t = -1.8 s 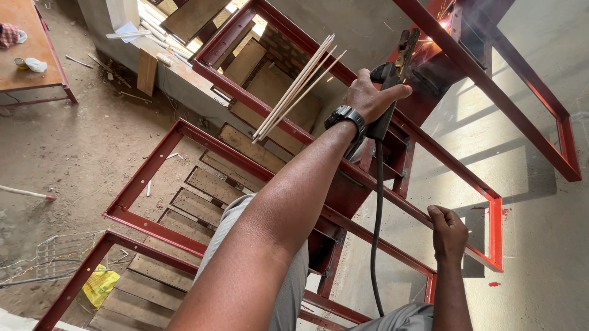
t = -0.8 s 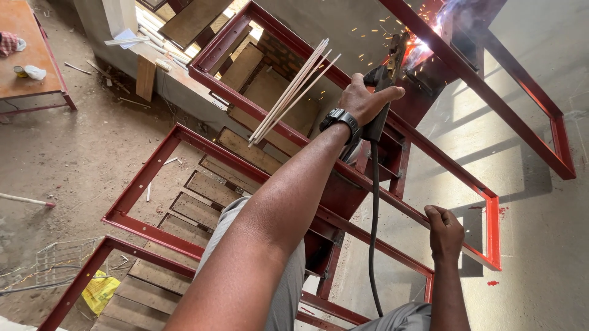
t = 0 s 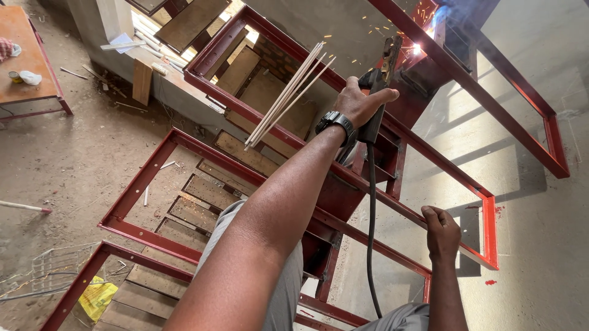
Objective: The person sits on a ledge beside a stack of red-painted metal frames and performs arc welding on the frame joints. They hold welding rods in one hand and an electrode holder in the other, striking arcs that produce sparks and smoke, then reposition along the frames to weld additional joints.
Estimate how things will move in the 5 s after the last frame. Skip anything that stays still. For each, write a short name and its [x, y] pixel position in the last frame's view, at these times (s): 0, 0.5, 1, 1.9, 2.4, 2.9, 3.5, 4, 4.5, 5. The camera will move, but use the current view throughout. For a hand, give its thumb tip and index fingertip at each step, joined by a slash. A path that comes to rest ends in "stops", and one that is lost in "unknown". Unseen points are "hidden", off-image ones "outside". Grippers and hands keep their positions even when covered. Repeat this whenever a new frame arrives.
left hand: [393, 94]/[362, 85] [393, 95]/[362, 87] [392, 94]/[361, 88] [393, 95]/[360, 86] [394, 96]/[360, 86] [394, 99]/[362, 88] [391, 101]/[362, 93] [390, 103]/[362, 92] stops

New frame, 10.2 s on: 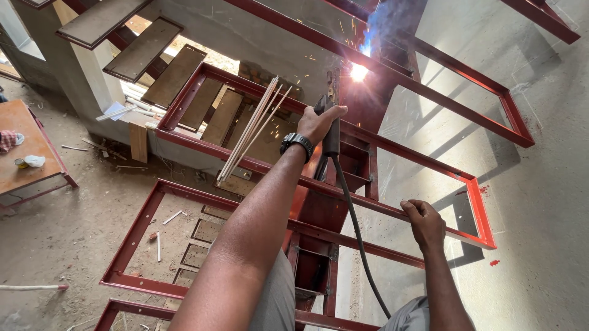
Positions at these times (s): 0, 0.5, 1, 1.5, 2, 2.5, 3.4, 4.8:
left hand: [343, 109]/[319, 113] [342, 108]/[322, 113] [342, 106]/[326, 115] [341, 103]/[327, 118] stops

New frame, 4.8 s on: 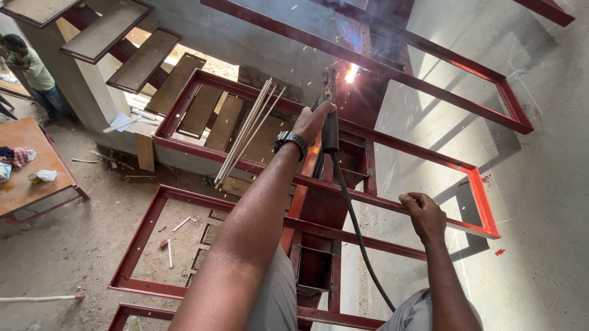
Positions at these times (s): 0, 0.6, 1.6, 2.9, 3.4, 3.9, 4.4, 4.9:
black electrode holder with cable: [329, 110] [318, 111] [397, 137] [463, 151] [473, 147] [458, 159] [481, 153] [474, 170]
bundle of welding rods: [246, 133] [246, 133] [246, 133] [257, 114] [260, 114] [256, 118] stops
left hand: [331, 104]/[325, 119] [319, 102]/[309, 113] [385, 160]/[373, 136] [245, 120]/[239, 117] [246, 123]/[237, 122] [246, 125]/[233, 124] stops
right hand: [402, 197]/[409, 200] [393, 200]/[407, 196] [379, 169]/[385, 152] [437, 178]/[445, 157] [442, 170]/[447, 159] [442, 174]/[453, 159] [491, 180]/[476, 164] [463, 165]/[451, 170]

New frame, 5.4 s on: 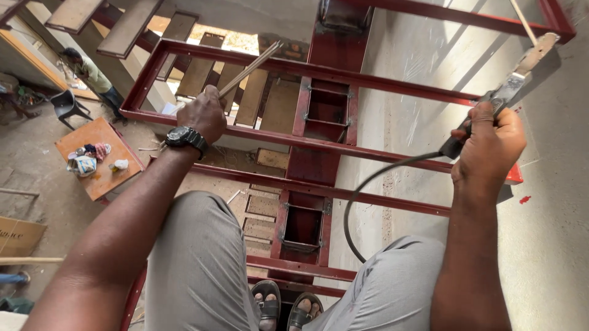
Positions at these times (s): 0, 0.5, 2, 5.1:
black electrode holder with cable: [499, 97] [426, 72] outside hidden
bundle of welding rods: [224, 92] [246, 91] outside hidden
left hand: [216, 101]/[214, 104] [231, 101]/[220, 103] outside unknown
right hand: [489, 99]/[479, 106] [468, 78]/[443, 87] outside unknown

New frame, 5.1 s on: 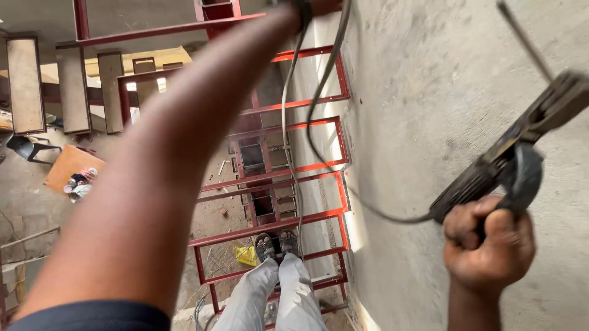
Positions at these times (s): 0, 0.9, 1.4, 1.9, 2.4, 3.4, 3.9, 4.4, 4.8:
black electrode holder with cable: [504, 154] [368, 201] [323, 166] [297, 142] [281, 131] stops
bundle of welding rods: hidden [247, 119] [191, 168] [207, 178] [203, 177] [196, 175] stops
right hand: [498, 215]/[478, 218] [360, 221]/[355, 224] [315, 177]/[314, 183] [287, 146]/[284, 149] [273, 131]/[268, 132] [276, 131]/[271, 133] [268, 126]/[266, 124] [269, 126]/[267, 125] [269, 128]/[271, 123]

